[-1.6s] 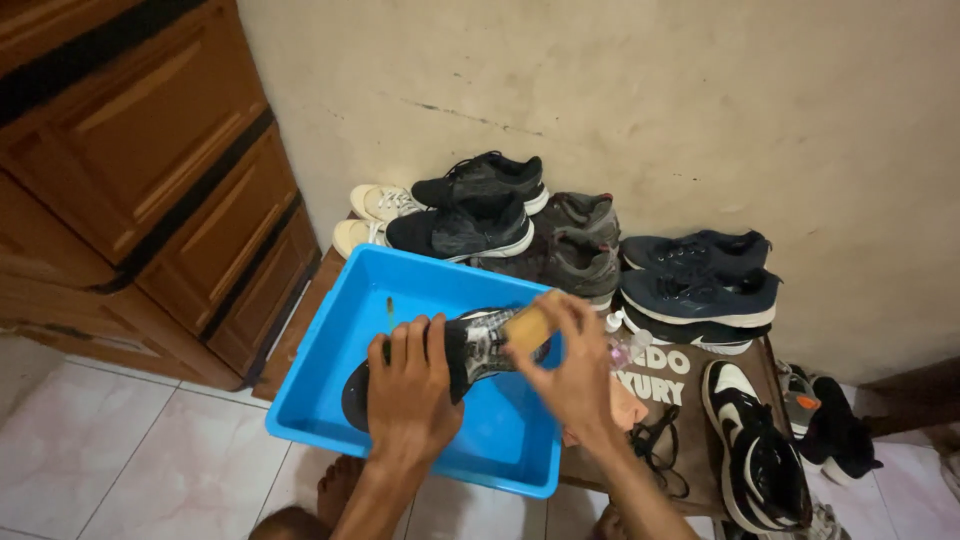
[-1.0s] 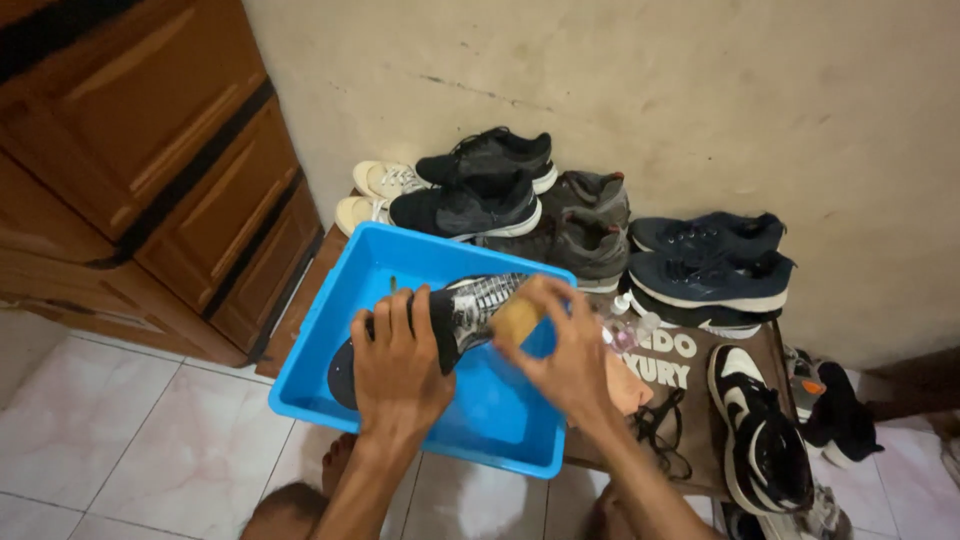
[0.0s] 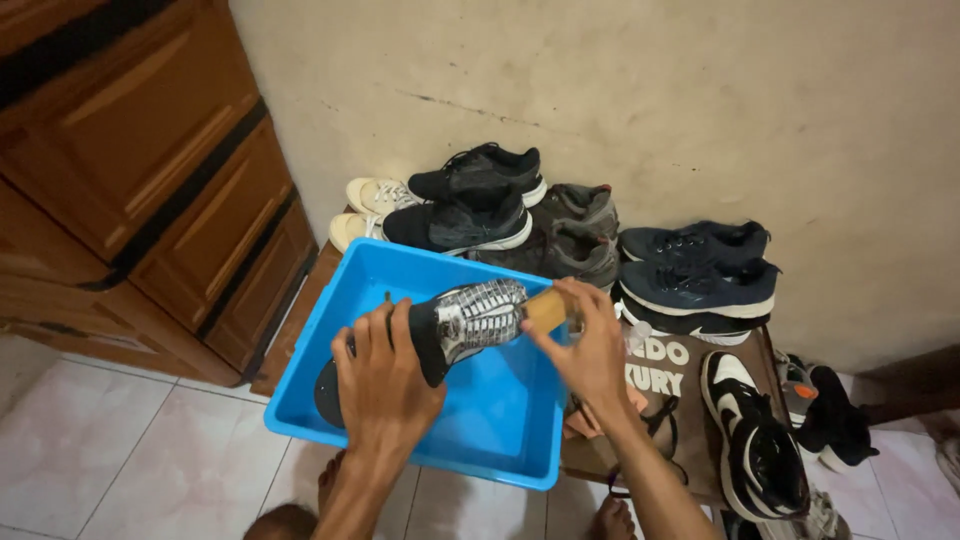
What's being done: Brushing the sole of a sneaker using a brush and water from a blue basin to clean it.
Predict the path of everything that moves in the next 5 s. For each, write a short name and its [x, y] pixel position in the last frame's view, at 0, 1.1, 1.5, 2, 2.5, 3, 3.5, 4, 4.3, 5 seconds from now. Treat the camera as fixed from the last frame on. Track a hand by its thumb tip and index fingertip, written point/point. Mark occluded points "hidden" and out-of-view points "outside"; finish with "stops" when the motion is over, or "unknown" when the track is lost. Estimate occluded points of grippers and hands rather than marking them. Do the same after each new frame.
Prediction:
wooden scrub brush: [547, 310] [543, 301] [546, 300] [549, 305] [532, 323] [574, 301] [535, 328] [522, 321] [495, 337] [498, 328]
left hand: [433, 363]/[406, 304] [440, 378]/[429, 309] [440, 377]/[429, 308] [436, 376]/[423, 306] [434, 370]/[412, 307] [425, 368]/[404, 297] [417, 369]/[397, 299] [418, 366]/[402, 296] [419, 369]/[406, 300] [426, 381]/[423, 310]
right hand: [526, 327]/[557, 285] [519, 318]/[554, 278] [520, 315]/[554, 276] [528, 319]/[561, 280] [511, 344]/[538, 299] [573, 298]/[579, 278] [505, 360]/[538, 307] [496, 344]/[529, 299] [471, 368]/[497, 317] [476, 360]/[498, 305]

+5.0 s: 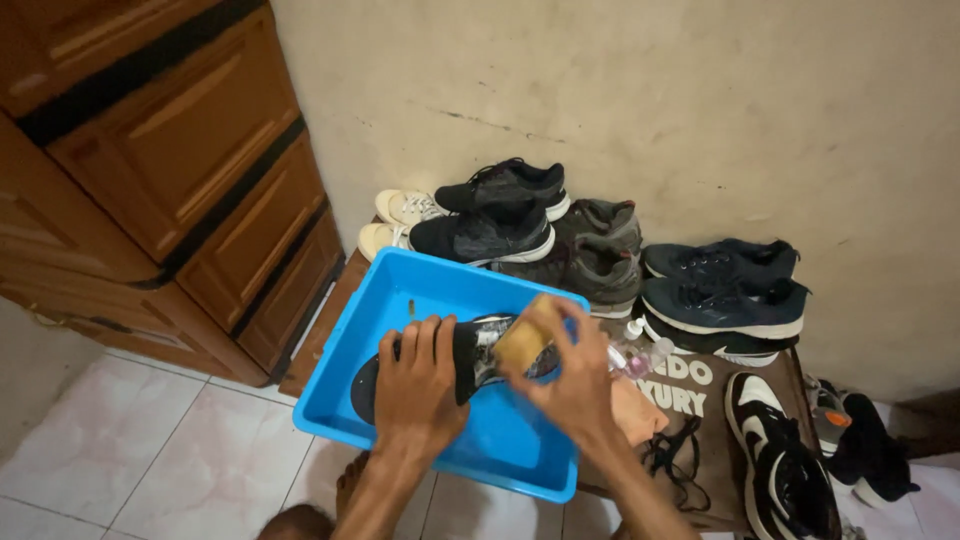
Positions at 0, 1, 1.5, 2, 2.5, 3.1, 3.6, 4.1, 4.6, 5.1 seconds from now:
wooden scrub brush: [523, 339] [539, 336] [561, 338] [560, 348] [541, 352] [572, 321] [570, 318] [539, 330] [517, 333] [538, 333]
right hand: [502, 370]/[524, 316] [514, 350]/[544, 310] [536, 356]/[566, 314] [535, 374]/[565, 325] [519, 379]/[542, 331] [548, 335]/[585, 298] [544, 331]/[581, 294] [515, 349]/[546, 303] [495, 364]/[521, 312] [517, 357]/[549, 308]

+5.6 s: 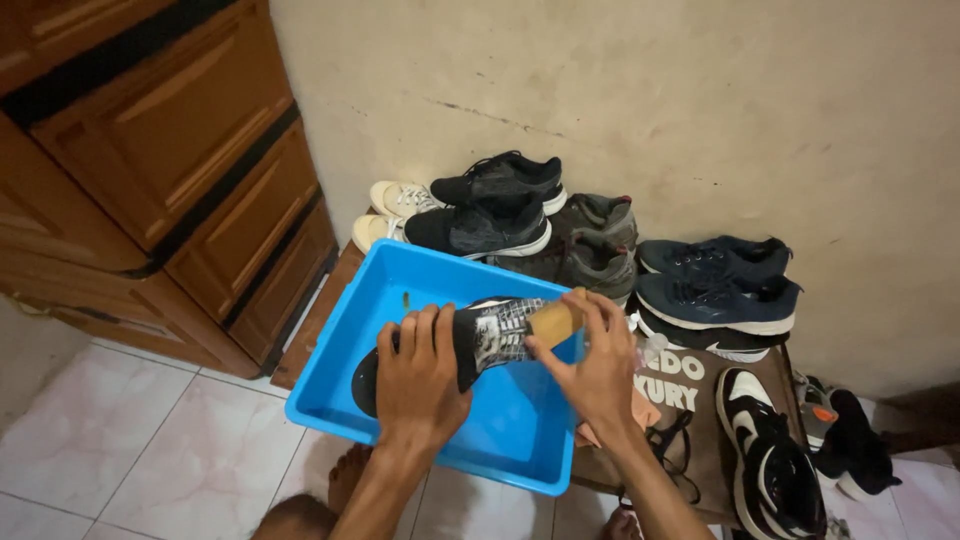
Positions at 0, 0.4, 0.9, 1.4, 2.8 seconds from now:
black sneaker with patterned sole: [454, 351] [452, 347] [447, 346] [445, 342] [415, 337]
wooden scrub brush: [555, 321] [567, 325] [563, 335] [587, 352] [533, 379]
left hand: [460, 373]/[450, 306] [458, 371]/[443, 304] [454, 365]/[436, 303] [444, 369]/[425, 301] [407, 353]/[393, 297]
right hand: [530, 342]/[565, 297] [542, 343]/[576, 299] [543, 354]/[573, 307] [559, 372]/[597, 318] [527, 422]/[533, 338]

